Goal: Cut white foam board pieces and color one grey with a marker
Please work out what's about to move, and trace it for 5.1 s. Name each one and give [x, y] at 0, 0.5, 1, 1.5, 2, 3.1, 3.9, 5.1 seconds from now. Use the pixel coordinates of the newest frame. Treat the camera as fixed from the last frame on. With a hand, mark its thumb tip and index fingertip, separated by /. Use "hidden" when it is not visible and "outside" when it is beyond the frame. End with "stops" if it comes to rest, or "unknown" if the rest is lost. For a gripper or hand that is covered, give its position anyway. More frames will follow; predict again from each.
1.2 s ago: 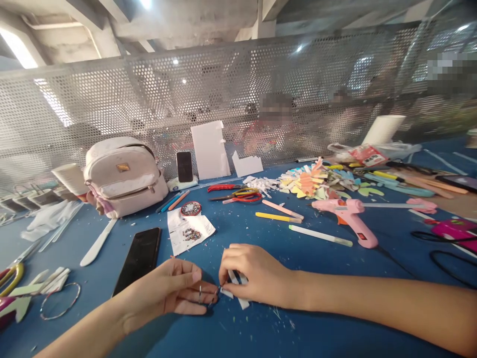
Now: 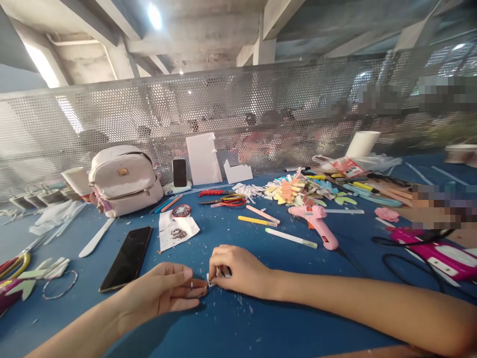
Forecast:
white foam fishbone-shaped piece: [220, 276] [225, 271] [233, 266] [235, 261] [232, 258] [227, 258] stops
thin multicolored cord loop: [194, 286] [204, 283] [213, 276] [216, 263] [223, 260] hidden hidden hidden
left hand: [197, 268]/[194, 280] [200, 261]/[201, 268] [207, 253]/[208, 263] [215, 243]/[213, 254] [223, 253]/[223, 262] [218, 256]/[220, 258] [220, 249]/[220, 258] [216, 244]/[215, 254]
right hand: [214, 283]/[214, 283] [219, 275]/[220, 275] [222, 271]/[221, 270] [225, 263]/[224, 263] [227, 253]/[227, 255] [223, 250]/[226, 258] [221, 257]/[224, 263] [219, 261]/[221, 258]

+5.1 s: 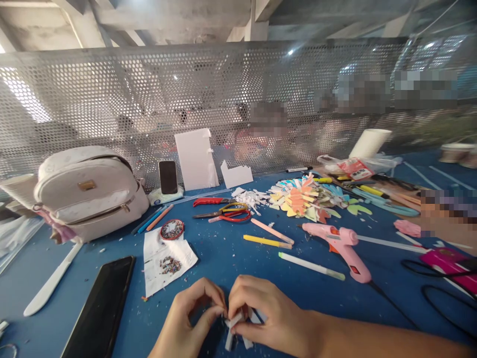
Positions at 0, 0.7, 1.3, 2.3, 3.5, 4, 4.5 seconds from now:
white foam fishbone-shaped piece: [240, 328] [238, 323] [244, 322] [249, 329] [253, 347] [258, 343] [233, 286]
thin multicolored cord loop: hidden [219, 321] [215, 303] [227, 305] hidden hidden hidden
left hand: [223, 301]/[222, 313] [225, 296]/[219, 306] [222, 284]/[214, 294] [230, 291]/[227, 297] [229, 312]/[228, 320] [230, 305]/[230, 311] [220, 221]/[216, 223]
right hand: [230, 329]/[232, 322] [237, 310]/[230, 312] [238, 324]/[231, 320] [230, 302]/[232, 302] [240, 319]/[243, 319] [236, 300]/[240, 301] [232, 216]/[236, 221]

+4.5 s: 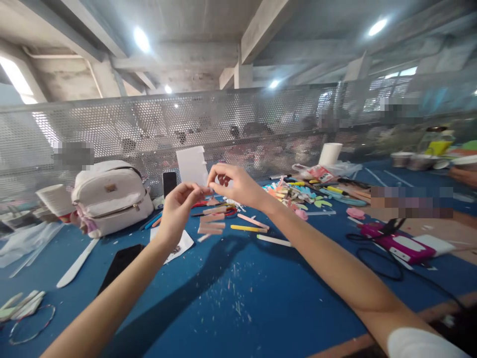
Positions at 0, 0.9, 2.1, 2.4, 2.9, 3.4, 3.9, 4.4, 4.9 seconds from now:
white foam fishbone-shaped piece: [212, 223] [210, 228] [201, 235] [203, 228] [206, 235] [205, 237] [211, 236] [207, 234] [208, 238]
left hand: [204, 187]/[203, 193] [203, 191]/[198, 195] [196, 186]/[193, 189] [199, 188]/[194, 191] stops
right hand: [211, 186]/[213, 188] [209, 178]/[210, 181] [201, 190]/[203, 189] [200, 192]/[201, 191] [201, 190]/[200, 190] [200, 191]/[199, 193] stops

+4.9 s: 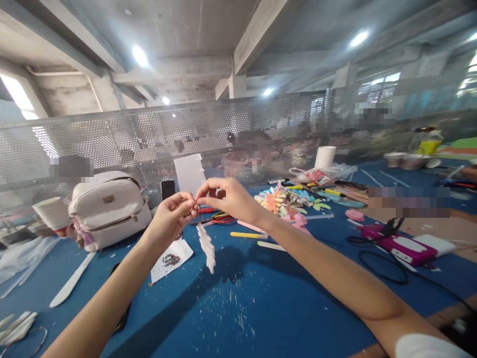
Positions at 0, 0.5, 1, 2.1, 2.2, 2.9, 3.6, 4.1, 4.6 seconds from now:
white foam fishbone-shaped piece: [206, 247] [208, 246] [210, 238] [202, 238] [200, 238] [200, 242] stops

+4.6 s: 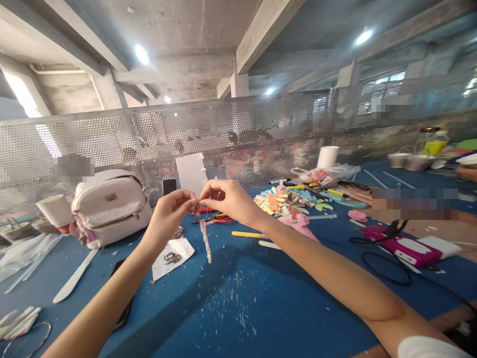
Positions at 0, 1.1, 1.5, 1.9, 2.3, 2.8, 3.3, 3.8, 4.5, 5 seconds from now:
white foam fishbone-shaped piece: [206, 241] [196, 244] [199, 240] [201, 240] [199, 243] [198, 243] [203, 244] [204, 243] [210, 239] [192, 233]

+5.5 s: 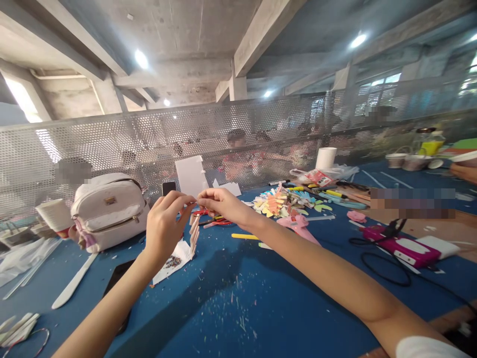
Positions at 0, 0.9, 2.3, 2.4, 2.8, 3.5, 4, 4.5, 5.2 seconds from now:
white foam fishbone-shaped piece: [194, 236] [203, 244] [197, 243] [197, 242] [194, 246] [199, 250] [208, 251] [198, 252] [201, 253]
pink hot glue gun: [298, 225] [298, 225] [298, 225] [298, 225] [298, 225] [298, 225] [298, 225] [285, 211] [236, 206]
left hand: [194, 203]/[197, 202] [200, 208]/[198, 212] [198, 210]/[194, 216] [198, 210]/[194, 216] [197, 208]/[193, 215] [201, 212]/[197, 219] [208, 218]/[200, 225] [201, 222]/[197, 231] [209, 231]/[207, 241]
right hand: [194, 202]/[198, 206] [197, 204]/[199, 208] [196, 207]/[197, 206] [196, 208]/[197, 206] [196, 211]/[197, 208] [245, 269]/[244, 273] [323, 240]/[317, 235] [293, 219]/[303, 234] [255, 225]/[256, 247]

